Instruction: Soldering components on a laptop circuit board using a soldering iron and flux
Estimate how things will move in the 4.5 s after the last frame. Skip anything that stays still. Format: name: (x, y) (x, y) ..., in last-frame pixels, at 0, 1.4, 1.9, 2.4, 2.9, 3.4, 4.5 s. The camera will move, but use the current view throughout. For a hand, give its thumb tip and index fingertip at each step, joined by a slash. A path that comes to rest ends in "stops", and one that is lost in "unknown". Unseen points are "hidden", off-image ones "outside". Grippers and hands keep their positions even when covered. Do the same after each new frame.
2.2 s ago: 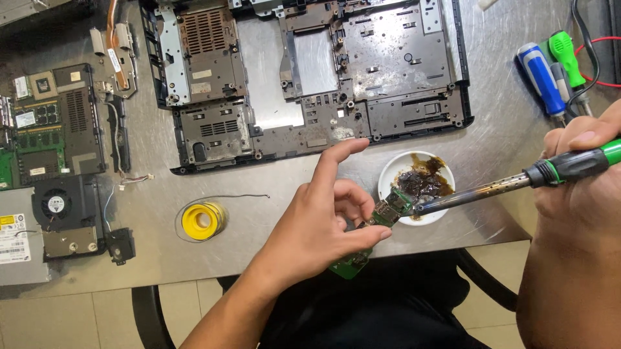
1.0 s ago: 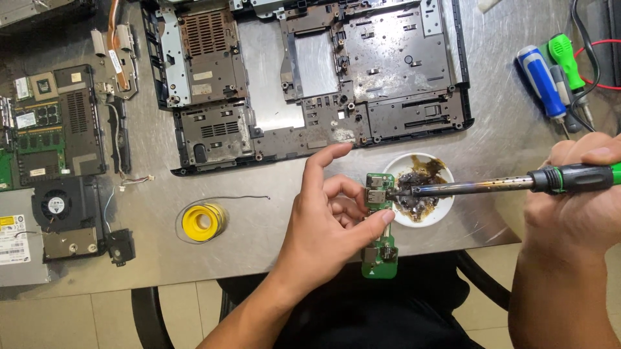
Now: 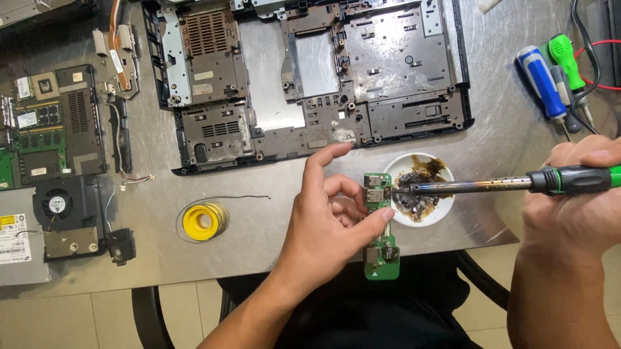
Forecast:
small green circuit board with USB ports: (380, 226) (380, 229) (380, 229) (379, 229) (379, 230) (378, 226) (367, 224)
green and black soldering iron: (521, 182) (521, 181) (523, 182) (525, 182) (526, 183) (528, 181) (558, 184)
left hand: (389, 214)/(351, 150) (391, 219)/(355, 150) (392, 221)/(356, 150) (390, 219)/(352, 150) (389, 217)/(352, 149) (388, 214)/(351, 149) (371, 222)/(335, 187)
right hand: (618, 159)/(593, 167) (616, 156)/(594, 165) outside/(596, 165) (616, 154)/(596, 166) outside/(599, 168) (619, 159)/(600, 166) outside

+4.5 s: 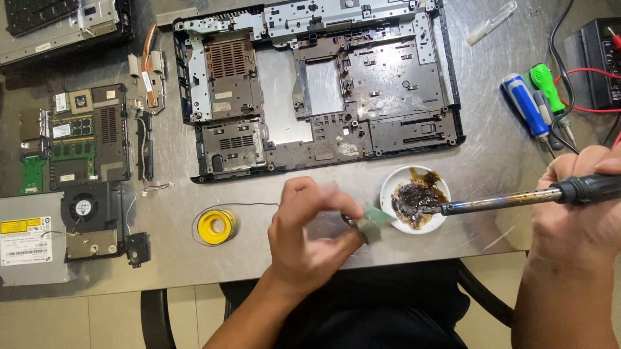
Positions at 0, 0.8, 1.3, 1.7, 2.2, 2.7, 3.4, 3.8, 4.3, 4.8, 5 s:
small green circuit board with USB ports: (370, 222) (379, 231) stops
green and black soldering iron: (545, 196) (509, 196) (510, 195) (510, 197) (507, 196) (508, 195) (512, 193) stops
left hand: (373, 221)/(342, 188) (382, 218)/(344, 170) (386, 221)/(346, 169) (387, 222)/(348, 170) (387, 221)/(347, 169) (387, 221)/(347, 170) (388, 224)/(350, 171) (388, 224)/(350, 172) (389, 226)/(350, 172) (388, 224)/(350, 171) (386, 221)/(348, 170)
right hand: (615, 163)/(607, 182) (605, 163)/(575, 186) (607, 160)/(575, 186) (607, 160)/(587, 186) (605, 158)/(589, 182) (608, 159)/(582, 185) (609, 164)/(582, 182) stops

